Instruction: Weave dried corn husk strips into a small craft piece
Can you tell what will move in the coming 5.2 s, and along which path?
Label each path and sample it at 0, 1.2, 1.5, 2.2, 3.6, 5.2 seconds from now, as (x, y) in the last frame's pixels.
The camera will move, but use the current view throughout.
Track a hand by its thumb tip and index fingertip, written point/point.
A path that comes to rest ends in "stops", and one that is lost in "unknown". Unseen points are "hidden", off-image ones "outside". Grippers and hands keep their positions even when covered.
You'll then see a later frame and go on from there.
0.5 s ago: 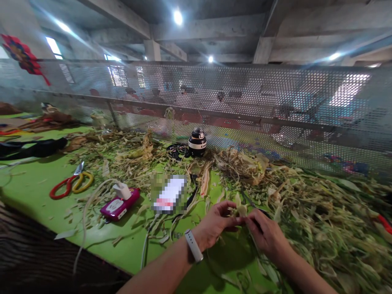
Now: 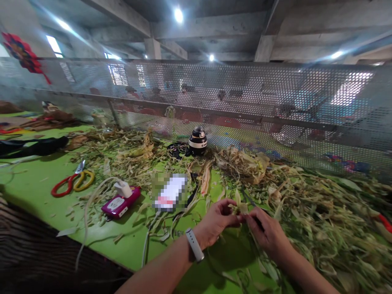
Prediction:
right hand: (247, 218)/(247, 223) (251, 221)/(243, 220) (250, 221)/(243, 220) (250, 220)/(246, 220) (249, 220)/(245, 220) (245, 213)/(246, 215)

